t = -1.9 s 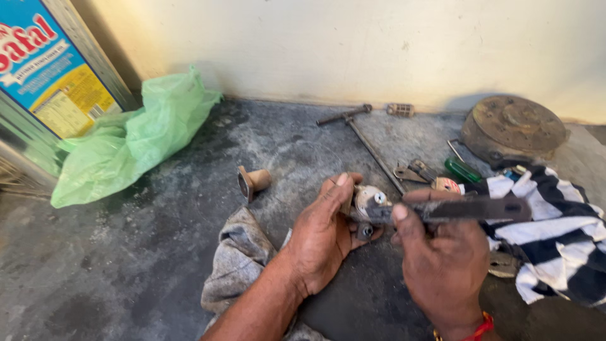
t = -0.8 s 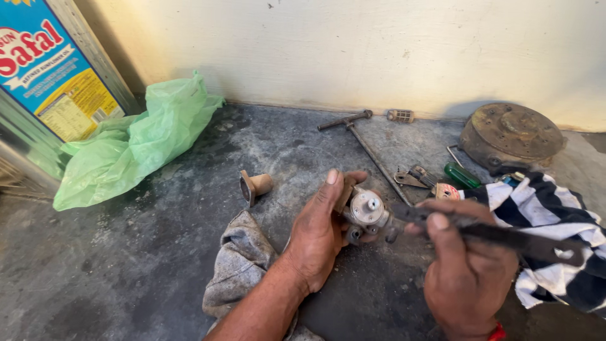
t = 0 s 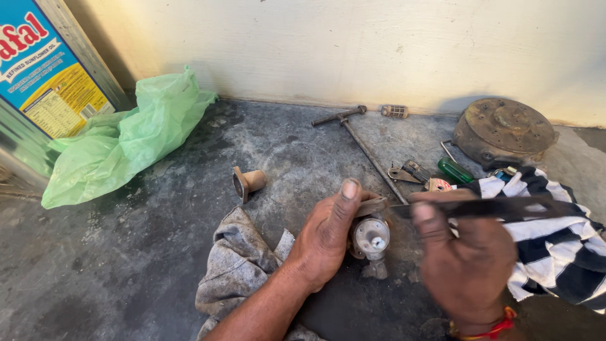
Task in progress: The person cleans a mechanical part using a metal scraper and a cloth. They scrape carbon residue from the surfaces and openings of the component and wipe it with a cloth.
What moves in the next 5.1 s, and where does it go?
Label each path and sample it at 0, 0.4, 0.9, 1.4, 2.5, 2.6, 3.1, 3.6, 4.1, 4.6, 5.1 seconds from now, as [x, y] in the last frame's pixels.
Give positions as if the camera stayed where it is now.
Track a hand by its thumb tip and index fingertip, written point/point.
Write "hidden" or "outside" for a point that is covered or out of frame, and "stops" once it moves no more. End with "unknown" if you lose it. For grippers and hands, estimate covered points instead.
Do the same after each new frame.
metal valve part with bracket: [371, 236] [375, 245] [372, 241] [369, 245] [380, 230] [377, 219] [379, 225] [371, 224] [379, 224] [367, 210] [356, 205]
flat metal scraper blade: [483, 208] [443, 223] [447, 214] [437, 217] [460, 199] [455, 199] [464, 209] [458, 217] [484, 227] [440, 228] [436, 232]
left hand: [346, 187]/[379, 207] [361, 186]/[380, 233] [356, 181]/[377, 232] [361, 184]/[376, 238] [377, 210]/[378, 208] [394, 249]/[381, 197] [396, 257]/[378, 208] [396, 256]/[381, 207] [393, 255]/[376, 210] [380, 234]/[360, 191] [371, 227]/[346, 184]
right hand: [424, 205]/[424, 197] [392, 231]/[390, 214] [398, 214]/[403, 206] [387, 217]/[394, 208] [400, 203]/[410, 203] [400, 204]/[406, 207] [404, 214]/[401, 205] [393, 222]/[393, 214] [407, 216]/[414, 201] [385, 217]/[390, 209] [381, 222]/[382, 211]

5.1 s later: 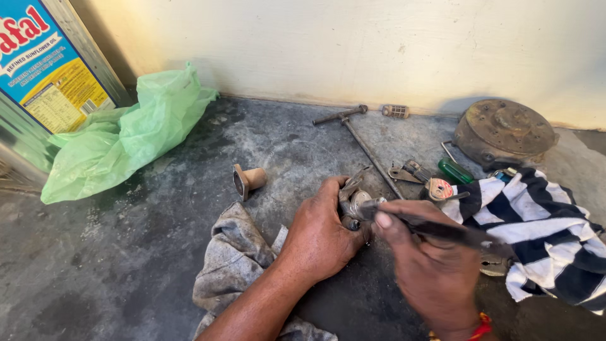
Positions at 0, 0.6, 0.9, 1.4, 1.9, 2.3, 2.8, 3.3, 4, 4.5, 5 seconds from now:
flat metal scraper blade: [437, 230] [426, 240] [439, 240] [433, 239] [425, 227] [429, 226] [439, 229] [437, 228] [446, 229] [497, 218] [448, 229]
left hand: [372, 225]/[347, 181] [374, 222]/[343, 173] [377, 227]/[344, 170] [369, 233]/[348, 183] [362, 234]/[354, 191] [359, 228]/[364, 195] [355, 231]/[366, 198] [358, 231]/[366, 205] [355, 226]/[366, 201] [348, 219]/[360, 188] [347, 224]/[363, 196]
right hand: [383, 220]/[383, 208] [376, 220]/[377, 208] [384, 220]/[386, 209] [381, 227]/[385, 215] [380, 219]/[379, 202] [382, 216]/[380, 201] [394, 218]/[392, 204] [391, 220]/[390, 204] [394, 218]/[394, 206] [441, 206]/[443, 192] [395, 227]/[398, 211]

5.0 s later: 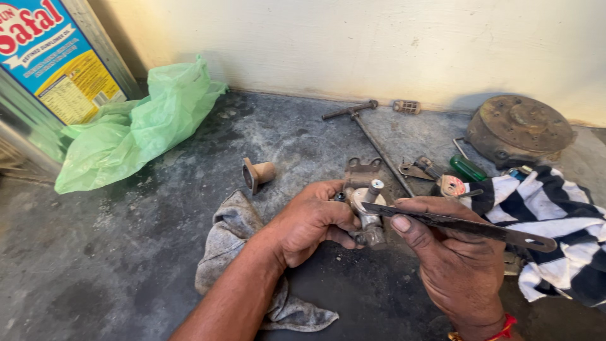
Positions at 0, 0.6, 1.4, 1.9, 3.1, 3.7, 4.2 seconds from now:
metal valve part with bracket: [365, 203] [364, 205] [365, 229] [373, 205] [379, 213] [377, 214] [376, 216]
flat metal scraper blade: [458, 225] [457, 232] [469, 222] [517, 206] [462, 228] [455, 229] [457, 240]
left hand: [355, 219]/[371, 193] [351, 219]/[369, 206] [344, 233]/[382, 221] [367, 230]/[379, 190] [376, 241]/[382, 188] stops
right hand: [404, 223]/[408, 207] [398, 227]/[400, 208] [427, 228]/[424, 212] [463, 203]/[466, 186] [410, 215]/[410, 200] [404, 216]/[405, 202] [399, 225]/[400, 210]

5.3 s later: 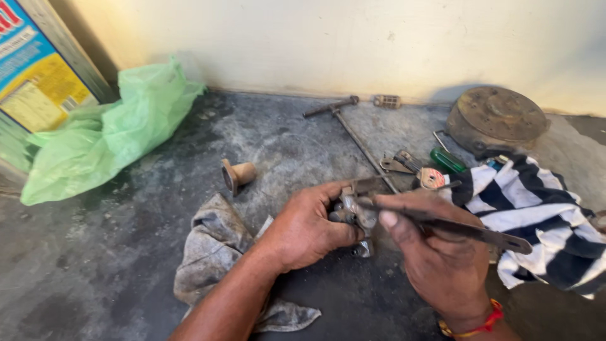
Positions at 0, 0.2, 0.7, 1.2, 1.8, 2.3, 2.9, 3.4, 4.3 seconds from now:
metal valve part with bracket: [360, 212] [359, 207] [351, 195] [350, 191] [345, 187] [347, 188] [347, 191] [349, 189] [350, 198]
flat metal scraper blade: [445, 224] [462, 234] [421, 239] [408, 251] [386, 267] [384, 258] [386, 250] [387, 257] [431, 211]
left hand: [358, 236]/[367, 193] [363, 228]/[363, 177] [360, 219]/[352, 162] [359, 215]/[349, 163] [346, 217]/[334, 165] [354, 212]/[339, 162] [352, 221]/[336, 169] [354, 214]/[343, 158] [359, 236]/[339, 165]
right hand: [387, 214]/[386, 201] [402, 208]/[408, 195] [370, 220]/[371, 206] [365, 220]/[375, 203] [363, 228]/[363, 211] [361, 227]/[362, 205] [354, 222]/[355, 218] [361, 224]/[364, 209] [381, 210]/[382, 204]

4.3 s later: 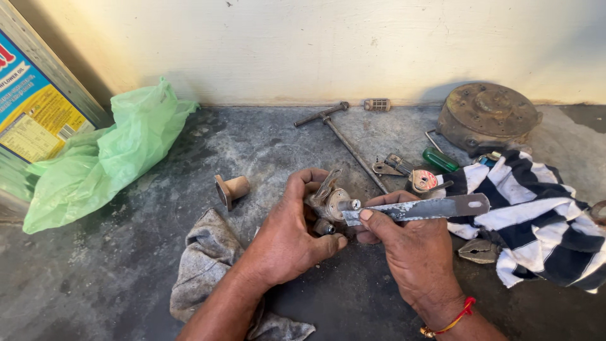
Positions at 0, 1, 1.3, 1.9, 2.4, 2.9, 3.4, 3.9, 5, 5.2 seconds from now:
metal valve part with bracket: [333, 204] [324, 200] [333, 204] [335, 209] [334, 211] [336, 213] [338, 217] [341, 220] stops
flat metal scraper blade: [417, 210] [423, 213] [427, 207] [433, 203] [421, 213] [433, 205] [432, 209] [436, 215] [433, 206] [459, 198]
left hand: [344, 242]/[321, 171] [350, 239]/[326, 174] [351, 248]/[332, 179] [337, 248]/[338, 172] [333, 244]/[343, 175] [329, 245]/[346, 183] [328, 243]/[342, 187] [330, 240]/[350, 185] [361, 257]/[343, 200] [356, 254]/[345, 200]
right hand: [367, 213]/[368, 207] [373, 214]/[375, 209] [373, 208]/[376, 203] [379, 206]/[379, 198] [365, 210]/[363, 207] [373, 208]/[373, 204] [372, 214]/[372, 214] [366, 213]/[369, 213] [367, 210]/[371, 210] [394, 212]/[401, 192]

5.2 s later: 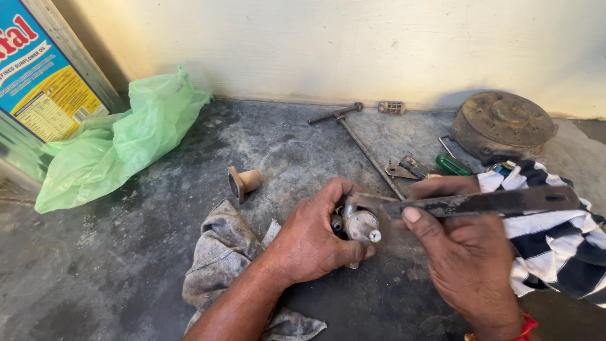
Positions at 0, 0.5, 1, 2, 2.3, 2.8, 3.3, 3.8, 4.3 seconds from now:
metal valve part with bracket: [359, 223] [360, 223] [361, 224] [309, 165] [301, 168] [355, 194] [363, 197] [356, 199] [374, 216]
flat metal scraper blade: [481, 204] [443, 229] [411, 227] [363, 317] stops
dirty grey cloth: [223, 256] [223, 256] [223, 256] [222, 269] [340, 248] [342, 259] [374, 248] [365, 260] [384, 277]
left hand: [370, 253]/[360, 199] [369, 251]/[360, 199] [367, 253]/[362, 206] [283, 159]/[288, 126] [286, 170]/[275, 130] [344, 212]/[357, 175] [380, 225]/[353, 164] [369, 211]/[354, 171] [389, 237]/[368, 176]
right hand: [412, 213]/[420, 195] [392, 234]/[390, 223] [386, 224]/[384, 213] outside/[289, 330] [415, 211]/[394, 215] [356, 231]/[356, 219] [376, 219]/[379, 199] [373, 224]/[377, 210] [384, 220]/[382, 206]

